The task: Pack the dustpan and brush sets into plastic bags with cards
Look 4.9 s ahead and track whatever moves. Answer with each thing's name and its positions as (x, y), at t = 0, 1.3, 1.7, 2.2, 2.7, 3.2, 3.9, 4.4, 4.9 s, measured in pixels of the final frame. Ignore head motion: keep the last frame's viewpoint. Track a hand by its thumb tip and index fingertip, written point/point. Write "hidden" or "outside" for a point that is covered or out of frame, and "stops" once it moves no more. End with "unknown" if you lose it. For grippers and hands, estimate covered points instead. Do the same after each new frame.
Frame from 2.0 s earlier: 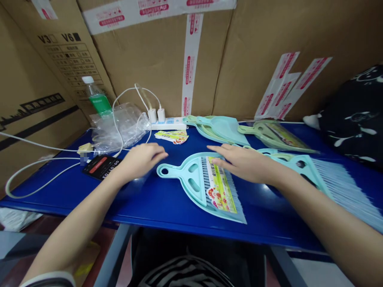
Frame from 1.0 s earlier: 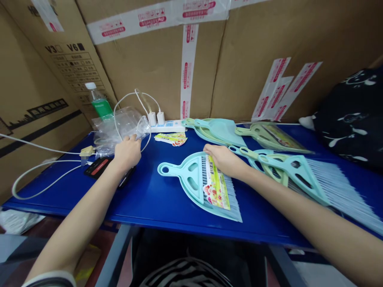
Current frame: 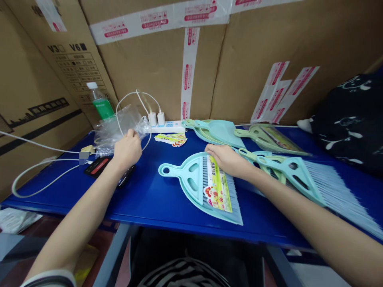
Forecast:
light blue dustpan and brush set with yellow card: (208, 184) (231, 167) (232, 174) (232, 179) (234, 180) (228, 183) (217, 182) (216, 181) (204, 184)
clear plastic bag: (123, 129) (169, 169) (167, 175) (164, 174) (170, 175) (174, 171) (175, 175) (179, 177) (183, 183)
left hand: (138, 142)/(138, 140) (164, 193)/(170, 198) (171, 181)/(181, 185) (173, 173)/(176, 181) (182, 196)/(179, 192) (187, 189)/(186, 181) (169, 162)/(177, 159) (153, 161)/(152, 169) (163, 163)/(161, 171)
right hand: (206, 151)/(208, 159) (229, 137)/(233, 145) (226, 142)/(232, 151) (222, 146)/(228, 154) (225, 145)/(232, 154) (223, 146)/(229, 155) (216, 149)/(220, 157) (217, 149)/(221, 157) (211, 152)/(214, 158)

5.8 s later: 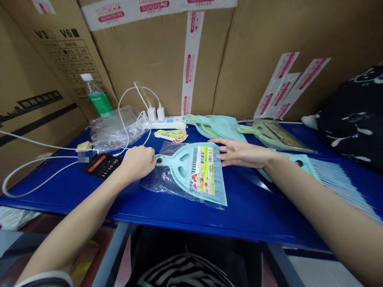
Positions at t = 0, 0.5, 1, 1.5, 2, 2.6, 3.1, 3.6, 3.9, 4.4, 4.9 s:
light blue dustpan and brush set with yellow card: (194, 169) (191, 169) (186, 168) (187, 169) (189, 169) (192, 175) stops
clear plastic bag: (183, 174) (189, 175) (192, 176) (194, 178) (196, 183) (198, 189) stops
left hand: (151, 155)/(147, 162) (148, 153)/(146, 157) (147, 149)/(144, 152) (161, 153)/(156, 156) (168, 157)/(166, 155) (174, 163)/(178, 157) (185, 184)/(184, 180) (187, 201)/(180, 204) (188, 195)/(183, 201) (180, 194)/(181, 200) (184, 194)/(185, 197)
right hand: (212, 157)/(203, 143) (215, 165)/(203, 141) (223, 172)/(203, 146) (215, 156)/(210, 158) (222, 176)/(224, 176) (230, 191)/(233, 189) (229, 186)/(230, 188) (227, 188)/(230, 193) (223, 188)/(229, 193) (218, 187)/(215, 194) (225, 183)/(217, 190)

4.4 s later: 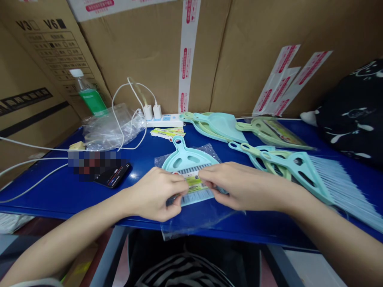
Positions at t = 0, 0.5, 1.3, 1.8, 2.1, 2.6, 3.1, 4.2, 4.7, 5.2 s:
light blue dustpan and brush set with yellow card: (189, 175) (189, 174) (190, 173) (190, 174) (191, 173) (190, 169) (191, 168) stops
clear plastic bag: (195, 188) (195, 188) (195, 188) (195, 187) (195, 186) (193, 181) (193, 179) stops
left hand: (177, 196)/(178, 203) (180, 196)/(182, 199) (170, 206)/(174, 210) (173, 208)/(173, 212) (180, 207)/(173, 211) (174, 194)/(173, 199) (173, 193)/(168, 199) (177, 192)/(167, 197) (176, 190)/(170, 193) (173, 190)/(185, 180)
right hand: (216, 188)/(213, 196) (224, 183)/(215, 191) (231, 188)/(234, 196) (227, 191)/(234, 198) (221, 188)/(227, 192) (218, 187)/(222, 186) (216, 188)/(221, 182) (222, 187)/(228, 182) stops

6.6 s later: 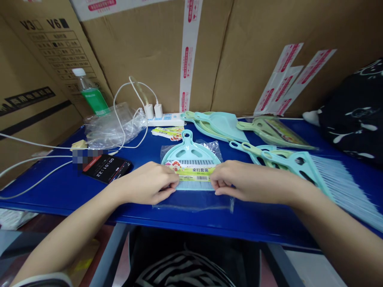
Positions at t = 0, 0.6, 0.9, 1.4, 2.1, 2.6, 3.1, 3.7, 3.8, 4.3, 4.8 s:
clear plastic bag: (192, 175) (192, 175) (191, 175) (192, 169) stops
left hand: (172, 188)/(167, 196) (175, 196)/(166, 197) (173, 220)/(168, 198) (167, 195)/(168, 196) (173, 185)/(169, 193) (175, 181)/(171, 189) (172, 188)/(169, 194) (173, 184)/(168, 192) (174, 184)/(169, 191) (176, 183)/(173, 189) (175, 178)/(172, 184)
right hand: (218, 189)/(223, 197) (203, 191)/(215, 195) (210, 224)/(214, 195) (218, 191)/(219, 198) (217, 192)/(220, 197) (214, 187)/(214, 193) (214, 188)/(220, 195) (213, 186)/(219, 193) (214, 185)/(218, 192) (214, 186)/(218, 194) (214, 179)/(214, 185)

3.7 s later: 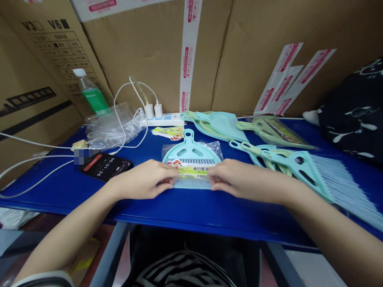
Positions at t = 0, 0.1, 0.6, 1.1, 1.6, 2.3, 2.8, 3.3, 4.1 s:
left hand: (173, 183)/(168, 191) (174, 183)/(169, 190) (176, 182)/(173, 188) (175, 178)/(172, 183) (174, 175)/(175, 178) (167, 172)/(176, 170) (167, 181)/(178, 167) (161, 184)/(165, 185) (162, 175)/(167, 181)
right hand: (213, 185)/(218, 192) (214, 184)/(218, 191) (214, 185)/(218, 193) (214, 179)/(214, 184) (213, 177)/(208, 177) (216, 173)/(205, 170) (221, 178)/(210, 172) (232, 187)/(222, 187) (226, 178)/(224, 184)

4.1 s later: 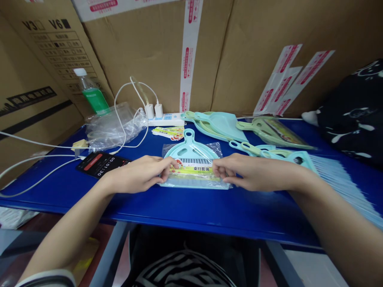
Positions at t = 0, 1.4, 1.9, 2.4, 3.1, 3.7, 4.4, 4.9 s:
left hand: (163, 174)/(168, 180) (174, 188)/(171, 183) (174, 185)/(172, 189) (176, 191)/(175, 188) (178, 186)/(176, 191) (176, 183)/(174, 186) (179, 179)/(172, 185) (177, 179)/(173, 183)
right hand: (226, 178)/(224, 183) (215, 193)/(222, 186) (216, 187)/(223, 191) (211, 194)/(215, 191) (208, 189)/(212, 192) (210, 184)/(214, 189) (210, 180)/(213, 183) (208, 179)/(218, 180)

